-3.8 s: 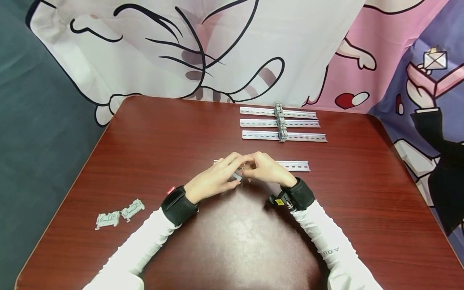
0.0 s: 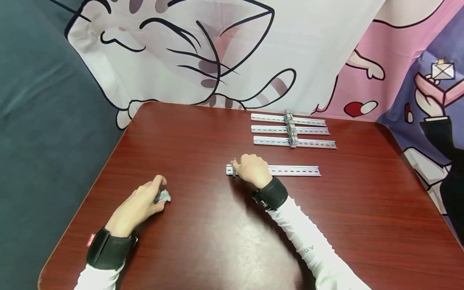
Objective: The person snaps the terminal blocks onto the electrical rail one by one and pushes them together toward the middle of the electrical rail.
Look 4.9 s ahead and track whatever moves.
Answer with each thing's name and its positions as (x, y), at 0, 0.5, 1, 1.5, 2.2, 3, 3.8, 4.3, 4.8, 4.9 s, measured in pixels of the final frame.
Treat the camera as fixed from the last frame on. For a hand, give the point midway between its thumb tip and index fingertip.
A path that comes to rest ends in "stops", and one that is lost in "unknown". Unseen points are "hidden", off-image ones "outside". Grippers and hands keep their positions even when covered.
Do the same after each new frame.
gray terminal block: (162, 197) (215, 171) (238, 171) (248, 169) stops
gray terminal block: (126, 219) (126, 219) (126, 219) (126, 219) (126, 219) (126, 219) (126, 219) (126, 219) (135, 219) (140, 217)
left hand: (158, 193) (213, 166) (231, 164) (223, 178) (224, 180) (223, 181) (195, 184) (129, 219) (133, 220) (138, 219)
right hand: (232, 167) (223, 172) (231, 166) (246, 169) (241, 173) (239, 171) (240, 170) (240, 172) (242, 163) (244, 162)

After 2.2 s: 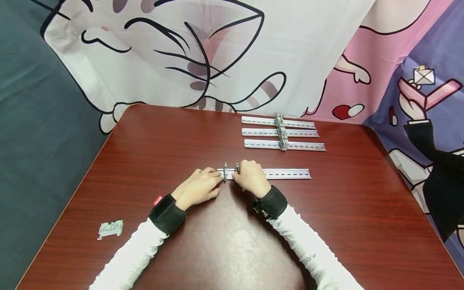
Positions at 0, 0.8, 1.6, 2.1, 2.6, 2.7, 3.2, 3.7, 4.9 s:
gray terminal block: (111, 230) (111, 230) (111, 230) (111, 229) (121, 229) (127, 226) (164, 203) (227, 166) (248, 157)
left hand: (215, 185) (214, 186) (185, 190) (115, 229) (119, 230) (124, 228) (159, 206) (221, 169) (238, 158)
right hand: (232, 177) (230, 175) (231, 174) (231, 176) (234, 167) (235, 167) (241, 162) (240, 171) (238, 160)

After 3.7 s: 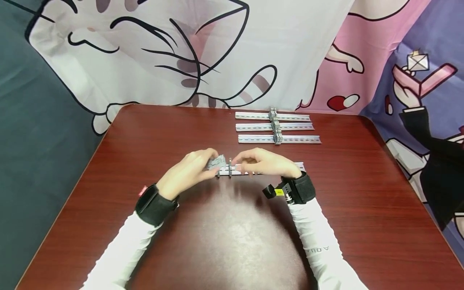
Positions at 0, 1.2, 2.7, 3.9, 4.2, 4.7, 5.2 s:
gray terminal block: (216, 163) (238, 153) (282, 164) (282, 165) (278, 165) (269, 166) (262, 166)
left hand: (210, 166) (228, 154) (208, 179) (209, 182) stops
right hand: (230, 167) (229, 156) (282, 165) (281, 165) (276, 166) (268, 166) (259, 166)

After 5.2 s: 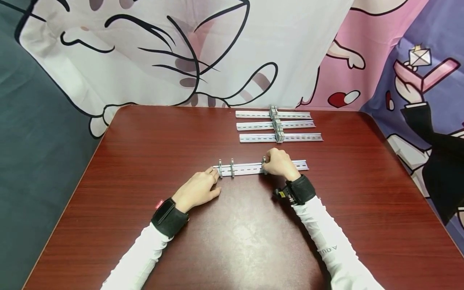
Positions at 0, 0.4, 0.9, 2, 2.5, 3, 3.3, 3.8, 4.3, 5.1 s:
gray terminal block: (232, 168) (232, 168) (231, 168) (249, 166) (255, 165) (259, 165) stops
right hand: (262, 166) (255, 164) (227, 168) (245, 167) (250, 165) (254, 164) (254, 164) (257, 163) (232, 166) (218, 171)

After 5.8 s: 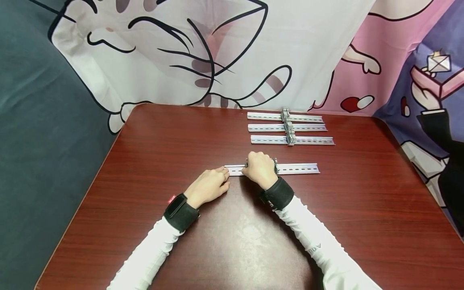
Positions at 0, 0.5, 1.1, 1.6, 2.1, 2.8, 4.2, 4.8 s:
slotted silver metal rail: (272, 169) (272, 169) (272, 169) (272, 169) (272, 169) (271, 169) (289, 161) (294, 154)
gray terminal block: (246, 167) (253, 167) (260, 166) (266, 166) (267, 166) (269, 167) (287, 158) (292, 152)
gray terminal block: hidden hidden hidden hidden hidden (273, 167) (291, 158) (295, 152)
gray terminal block: (276, 167) hidden hidden hidden hidden (276, 166) (294, 158) (298, 152)
left hand: (221, 182) (221, 183) (222, 182) (222, 182) (221, 183) (218, 178) (197, 167) (194, 168)
right hand: (242, 170) (249, 169) (258, 168) (263, 167) (262, 169) (268, 166) (289, 157) (292, 152)

